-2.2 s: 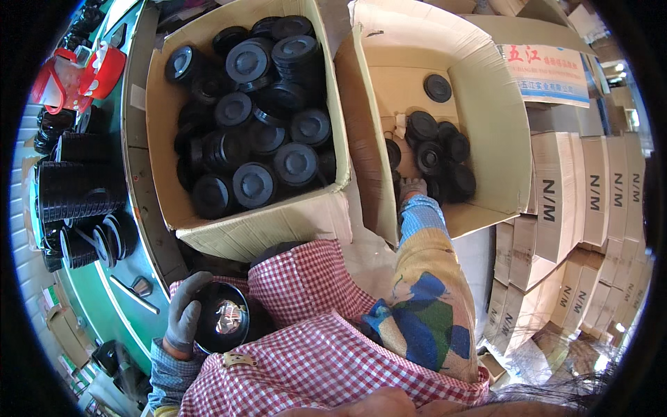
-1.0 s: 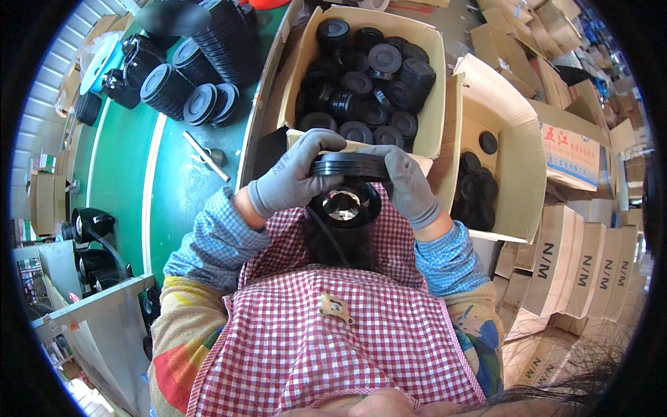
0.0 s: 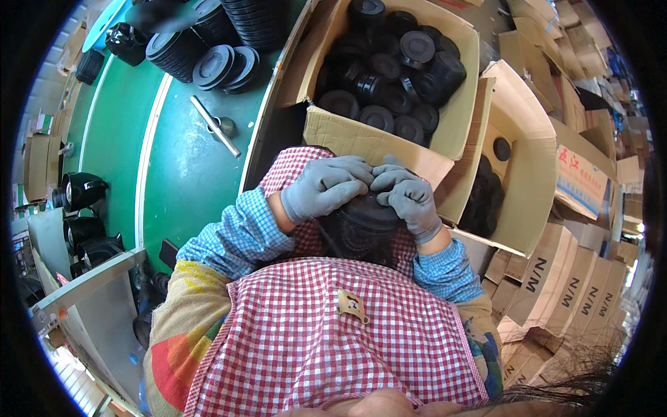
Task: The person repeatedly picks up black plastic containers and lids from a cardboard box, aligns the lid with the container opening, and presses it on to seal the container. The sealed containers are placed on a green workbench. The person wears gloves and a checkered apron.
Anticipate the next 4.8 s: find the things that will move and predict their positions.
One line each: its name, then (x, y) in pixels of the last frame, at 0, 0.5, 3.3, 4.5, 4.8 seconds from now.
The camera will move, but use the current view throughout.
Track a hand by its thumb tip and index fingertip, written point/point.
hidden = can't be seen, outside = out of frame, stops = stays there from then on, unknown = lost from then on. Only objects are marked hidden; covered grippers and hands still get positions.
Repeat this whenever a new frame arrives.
black plastic jug: (356, 238) (375, 242) (359, 225) (357, 225) (340, 203)
round black plastic lid: (367, 206) (378, 210) (362, 206) (361, 191) (341, 172)
left hand: (358, 192)/(363, 192) (372, 246)/(384, 169) (393, 188)/(400, 177) (383, 136)/(384, 127) (368, 252)/(381, 250)
right hand: (389, 197)/(383, 205) (398, 171)/(369, 151) (365, 233)/(332, 201) (409, 176)/(415, 131) (434, 195)/(429, 175)

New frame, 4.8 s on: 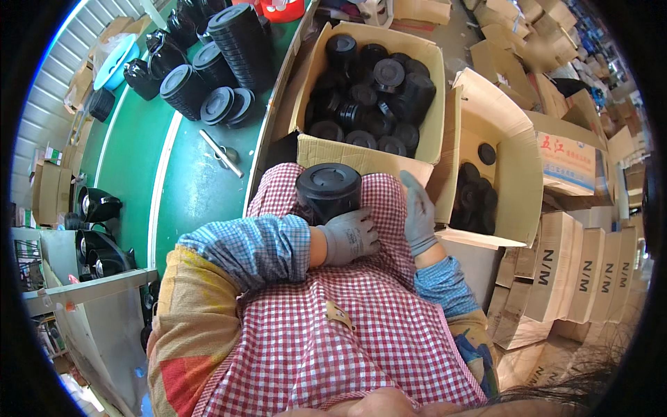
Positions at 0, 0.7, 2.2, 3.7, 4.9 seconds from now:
black plastic jug: (329, 206) (219, 176) (136, 100) stops
black plastic jug: (99, 205) (99, 205) (97, 190) (341, 223) (342, 226)
round black plastic lid: (217, 105) (217, 105) (217, 105) (217, 105) (355, 186)
left hand: (360, 250)/(373, 248) (213, 223)/(202, 218) (106, 194)/(100, 194) (229, 156)/(231, 142) (327, 188)/(345, 159)
right hand: (411, 189)/(405, 174) (374, 191)/(366, 182) (373, 182)/(369, 174) (355, 237)/(338, 204) (389, 176)/(357, 177)

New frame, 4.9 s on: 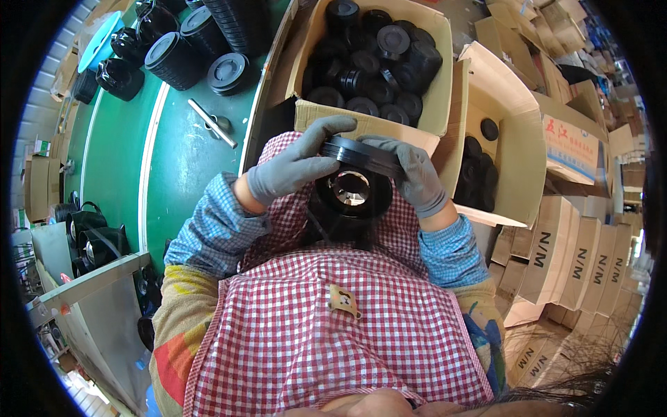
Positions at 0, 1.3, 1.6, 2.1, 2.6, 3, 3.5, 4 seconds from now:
black plastic jug: (349, 203) (352, 218) (352, 221) (354, 216) (349, 211) (347, 214) (344, 216) (335, 210)
round black plastic lid: (362, 157) (359, 192) (359, 192) (360, 185) (350, 185) (347, 188) (345, 188) (339, 192)
left hand: (333, 160)/(353, 127) (341, 181)/(353, 176) (342, 180)/(354, 178) (350, 203)/(353, 138) (335, 159)/(355, 154) (330, 151)/(348, 150) (324, 179)/(338, 165) (372, 154)/(372, 146)
right hand: (404, 149)/(365, 148) (380, 180)/(360, 172) (377, 180)/(362, 164) (379, 178)/(364, 152) (373, 194)/(363, 152) (374, 187)/(363, 155) (361, 201)/(354, 161) (346, 234)/(316, 181)

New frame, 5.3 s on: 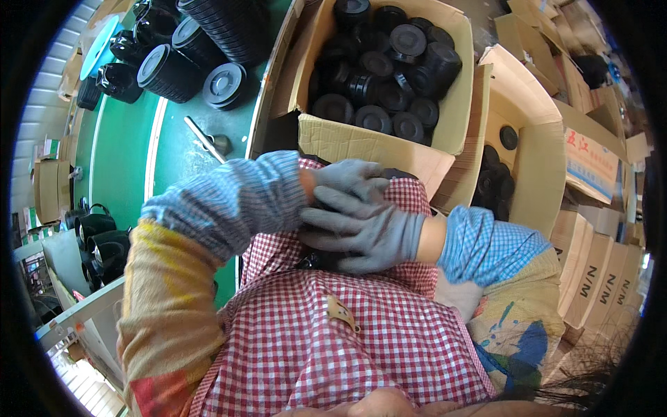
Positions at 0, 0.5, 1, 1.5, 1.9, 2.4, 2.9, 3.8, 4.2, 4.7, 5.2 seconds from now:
black plastic jug: (331, 255) (327, 252) (348, 243) (350, 250) (346, 253) (348, 243) (349, 241) (353, 212) (353, 212) (353, 212) (361, 200)
round black plastic lid: hidden hidden (353, 215) (358, 217) (358, 222) (361, 211) (359, 207) (308, 104) (193, 89) stops
left hand: (384, 196)/(386, 193) (378, 196)/(382, 185) (296, 141)/(305, 133) (322, 156)/(353, 164) (336, 246)/(361, 201) (341, 216)/(355, 187) (334, 199)/(347, 174) (263, 117)/(283, 96) (197, 101)/(180, 92) (294, 191)/(297, 165) (349, 244)/(353, 215)
right hand: (340, 265)/(311, 233) (332, 263)/(303, 237) (434, 210)/(432, 168) (428, 198)/(419, 172) (371, 261)/(368, 197) (372, 236)/(371, 194) (390, 215)/(381, 187) (443, 156)/(426, 123) (493, 191)/(493, 190) (454, 187)/(468, 180) (462, 193)/(468, 184)

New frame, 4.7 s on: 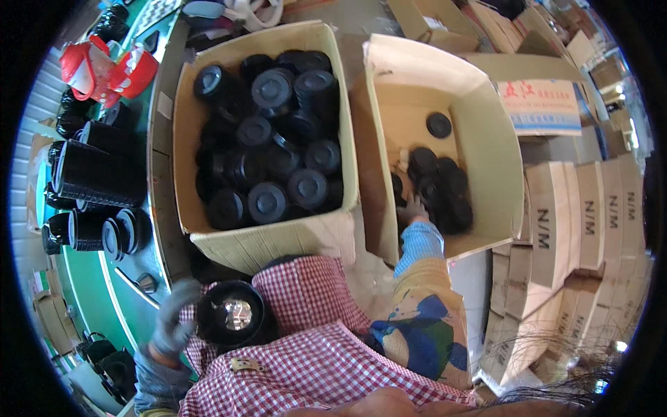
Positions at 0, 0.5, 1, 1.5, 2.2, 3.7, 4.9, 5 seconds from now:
black plastic jug: (233, 315) (245, 307) (254, 334) (243, 343) (242, 358) (251, 348) (244, 317) (250, 321)
round black plastic lid: hidden hidden (410, 204) (235, 310) (246, 342) (252, 325) hidden hidden
left hand: (189, 318)/(188, 292) (246, 349)/(238, 326) (260, 367)/(250, 360) (182, 316)/(196, 288) (220, 329)/(238, 321) (256, 290)/(264, 276) (283, 292)/(284, 277) (290, 281)/(286, 269)
right hand: (397, 209)/(411, 193) (407, 213)/(412, 199) (426, 207)/(428, 189) (255, 318)/(245, 301) (258, 338)/(258, 335) (263, 354)/(219, 319) (237, 375)/(199, 357) (231, 381)/(192, 362)

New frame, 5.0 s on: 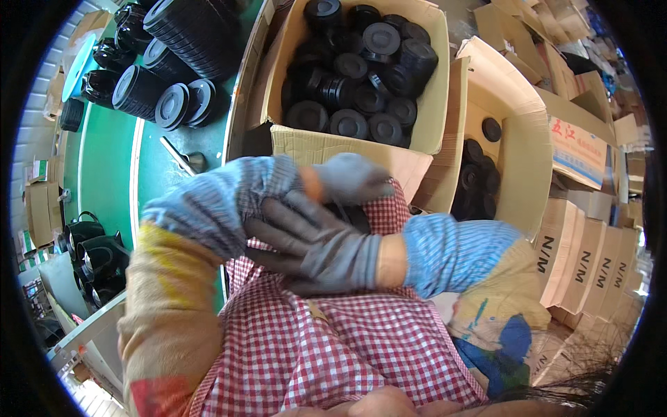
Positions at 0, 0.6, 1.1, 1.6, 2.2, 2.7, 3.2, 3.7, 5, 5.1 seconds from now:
black plastic jug: (352, 219) (343, 238) (336, 253) (205, 224) (99, 118) (102, 112) stops
round black plastic lid: hidden hidden (347, 227) (277, 245) hidden hidden hidden hidden hidden hidden
black plastic jug: (83, 234) (83, 234) (83, 234) (83, 234) (83, 234) (81, 228) (48, 188) (296, 206) (336, 236) (333, 235)
left hand: (385, 196)/(378, 187) (380, 229)/(370, 216) (257, 185)/(265, 185) (175, 259)/(185, 237) (108, 118)/(107, 123) (78, 213)/(68, 222) (60, 194)/(53, 189) (249, 232)/(247, 225) (194, 125)/(176, 101) (191, 126)/(178, 98)
right hand: (291, 293)/(253, 260) (297, 287)/(265, 261) (341, 214)/(328, 192) (301, 246)/(274, 216) (384, 188)/(385, 172) (392, 178)/(391, 164) (379, 186)/(376, 170) (363, 217)/(360, 165) (337, 257)/(338, 224) (335, 252)/(337, 223)

